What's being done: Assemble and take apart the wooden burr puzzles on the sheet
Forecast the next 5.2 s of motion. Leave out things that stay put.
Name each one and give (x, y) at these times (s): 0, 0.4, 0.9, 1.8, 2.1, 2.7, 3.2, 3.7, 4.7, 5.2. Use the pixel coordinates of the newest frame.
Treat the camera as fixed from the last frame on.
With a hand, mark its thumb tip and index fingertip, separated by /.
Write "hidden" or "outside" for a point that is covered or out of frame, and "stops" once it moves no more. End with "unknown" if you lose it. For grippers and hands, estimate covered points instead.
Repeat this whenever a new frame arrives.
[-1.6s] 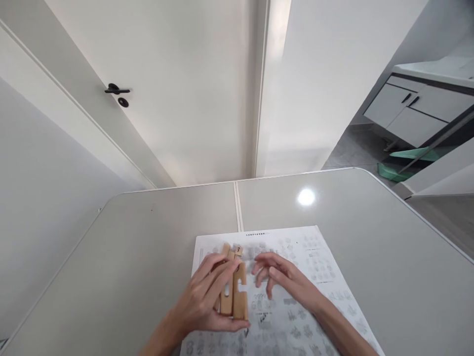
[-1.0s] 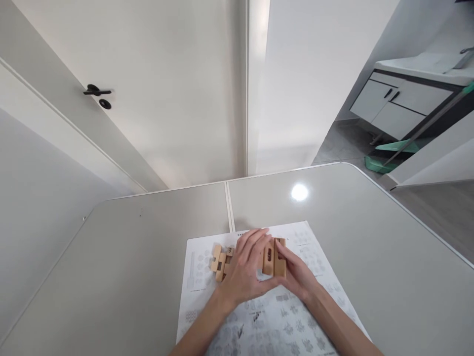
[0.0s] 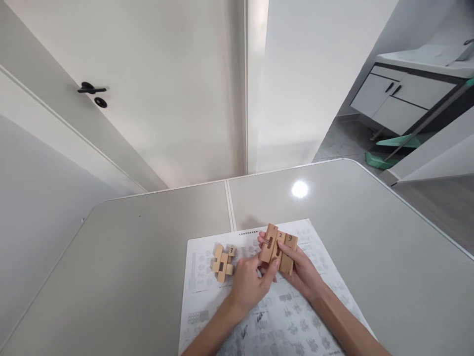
flat wooden slat with closed slot: (269, 243) (268, 245) (267, 247) (284, 272) (279, 271) (258, 241) (262, 240) (247, 233) (263, 239) (265, 241)
flat wooden slat with side notch: (288, 254) (289, 256) (287, 256) (297, 249) (292, 256) (284, 258) (272, 262) (268, 261) (279, 258) (282, 260)
flat wooden slat with side notch: (278, 247) (279, 252) (277, 253) (285, 242) (287, 245) (275, 265) (264, 267) (251, 266) (247, 259) (250, 262)
left hand: (277, 260)/(274, 275) (275, 257)/(274, 275) (275, 260)/(272, 271) (279, 280)/(274, 288) (271, 269)/(268, 282) (252, 246)/(259, 249) (255, 245)/(263, 248) (239, 238)/(248, 245) (256, 250)/(255, 255) (260, 254)/(259, 260)
right hand: (278, 240)/(264, 232) (281, 237)/(262, 233) (280, 237)/(263, 234) (292, 230)/(288, 231) (287, 232)/(281, 240) (267, 257)/(270, 262) (257, 270)/(255, 266) (262, 265)/(258, 271) (275, 249)/(274, 269) (277, 248)/(278, 270)

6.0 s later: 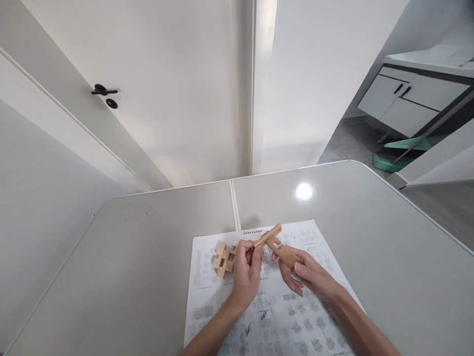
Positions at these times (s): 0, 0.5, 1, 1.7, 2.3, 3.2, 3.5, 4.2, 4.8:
flat wooden slat with closed slot: (267, 237) (267, 236) (269, 238) (275, 244) (278, 248) (286, 234) (275, 240) (266, 249) (264, 246)
flat wooden slat with side notch: (284, 253) (283, 253) (284, 254) (271, 241) (275, 245) (283, 233) (273, 239) (264, 250) (268, 249)
flat wooden slat with side notch: (250, 254) (248, 254) (250, 256) hidden hidden (254, 255) (249, 246) (250, 234) (256, 236)
left hand: (258, 246)/(257, 255) (257, 246)/(255, 255) (259, 248)/(258, 255) (264, 257)/(264, 262) (267, 261)/(269, 262) (249, 236)/(264, 238) (242, 236)/(260, 239) (252, 231)/(254, 236) (255, 234)/(260, 235)
right hand: (291, 263)/(274, 263) (295, 268)/(271, 233) (299, 274)/(274, 234) (281, 247)/(279, 255) (283, 248)/(283, 261) (290, 236)/(291, 250) (278, 244)/(281, 255) (273, 249)/(271, 256) (274, 254)/(270, 258)

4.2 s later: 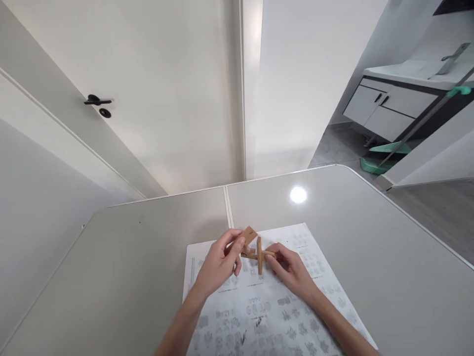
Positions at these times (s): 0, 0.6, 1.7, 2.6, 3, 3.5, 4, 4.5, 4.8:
flat wooden slat with closed slot: (260, 255) (258, 252) (258, 251) (268, 250) (264, 250) (258, 254) (256, 252) (255, 251) (273, 229)
flat wooden slat with side notch: (258, 256) (262, 255) (262, 253) (263, 251) (259, 252) (256, 253) (256, 251) (255, 251) (273, 229)
flat wooden slat with side notch: (244, 240) (249, 242) (259, 250) (268, 251) (264, 250) (259, 253) (256, 250) (255, 249) (273, 229)
left hand: (245, 237)/(248, 242) (249, 240)/(254, 241) (255, 248)/(260, 240) (260, 256)/(262, 259) (263, 262)/(253, 245) (263, 263)/(255, 238) (257, 259)/(250, 237) (248, 253)/(248, 235) (258, 256)/(250, 233)
right hand: (267, 254)/(266, 262) (268, 260)/(265, 264) (267, 258)/(267, 264) (272, 253)/(275, 263) (270, 254)/(272, 264) (269, 259)/(271, 263) (269, 255)/(274, 261) (264, 260)/(265, 273) (280, 237)/(277, 252)

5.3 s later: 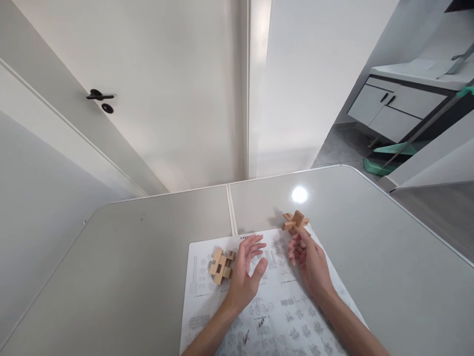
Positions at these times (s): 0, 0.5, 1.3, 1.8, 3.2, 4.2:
pale notched wooden block: (216, 261) (216, 261) (216, 261) hidden (243, 262) (233, 253)
pale notched wooden block: (220, 270) (220, 270) (220, 270) (219, 273) (251, 262) (250, 266)
pale notched wooden block: (229, 265) (229, 265) (229, 265) (228, 269) (257, 260) (263, 257)
left hand: (264, 257)/(260, 239) (267, 258)/(263, 243) (275, 278)/(281, 280) (231, 289)/(231, 247) (249, 281)/(247, 250) (245, 270)/(236, 240)
right hand: (299, 230)/(294, 242) (303, 228)/(301, 238) (272, 249)/(275, 260) (266, 253)/(272, 265) (262, 271)/(257, 248) (262, 268)/(263, 244)

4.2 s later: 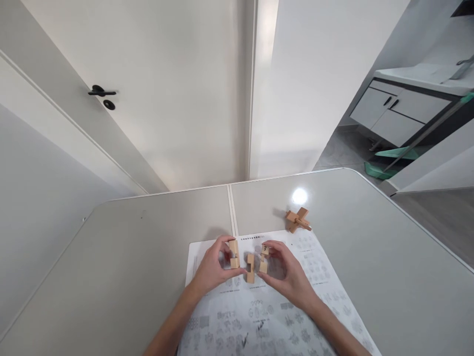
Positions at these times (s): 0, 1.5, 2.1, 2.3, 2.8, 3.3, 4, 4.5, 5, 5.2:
pale notched wooden block: (250, 268) (250, 268) (248, 264) (247, 266) (249, 266) (251, 281) (249, 297) (251, 304) (254, 300) (255, 295)
pale notched wooden block: (264, 259) (262, 262) (268, 258) (268, 260) (260, 267) (258, 281) (257, 301) (260, 306) (261, 301) (259, 291)
left hand: (245, 272)/(236, 241) (240, 276)/(249, 243) (253, 276)/(251, 251) (257, 281)/(255, 251) (258, 284)/(252, 250) (262, 312)/(257, 268) (258, 335)/(255, 259) (258, 343)/(259, 264) (261, 342)/(260, 261) (262, 332)/(260, 260)
right hand: (262, 270)/(264, 246) (260, 274)/(260, 249) (263, 265)/(268, 244) (263, 267)/(265, 245) (256, 282)/(256, 251) (262, 293)/(252, 263) (262, 306)/(242, 286) (269, 310)/(242, 295) (266, 333)/(247, 279) (264, 304)/(247, 273)

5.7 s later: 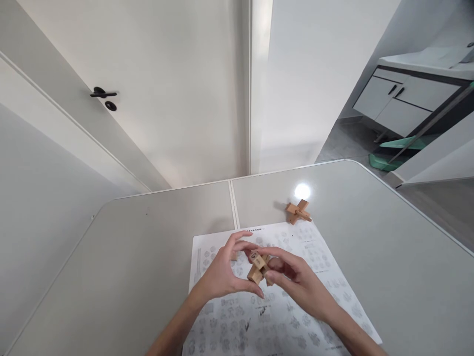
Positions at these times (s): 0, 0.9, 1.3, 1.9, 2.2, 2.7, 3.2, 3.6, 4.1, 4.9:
pale notched wooden block: (258, 271) (258, 252) (259, 254) (258, 253) (257, 253) (259, 258) (260, 256) (264, 254) (262, 253) (223, 228)
pale notched wooden block: (262, 267) (259, 251) (261, 253) (257, 255) (256, 258) (256, 262) (255, 258) (257, 251) (256, 250) (219, 229)
left hand: (269, 303)/(254, 236) (269, 276)/(252, 236) (268, 278)/(252, 235) (270, 278)/(255, 239) (270, 278)/(253, 239) (272, 288)/(256, 242) (271, 279)/(257, 241) (260, 252)/(264, 250) (263, 255)/(265, 251) (220, 229)/(226, 228)
right hand: (265, 271)/(255, 256) (274, 261)/(261, 250) (272, 255)/(263, 257) (268, 262)/(266, 260) (269, 260)/(263, 262) (265, 264)/(266, 273) (265, 263)/(265, 271) (261, 267)/(267, 270) (261, 267)/(267, 272) (258, 261)/(254, 254)

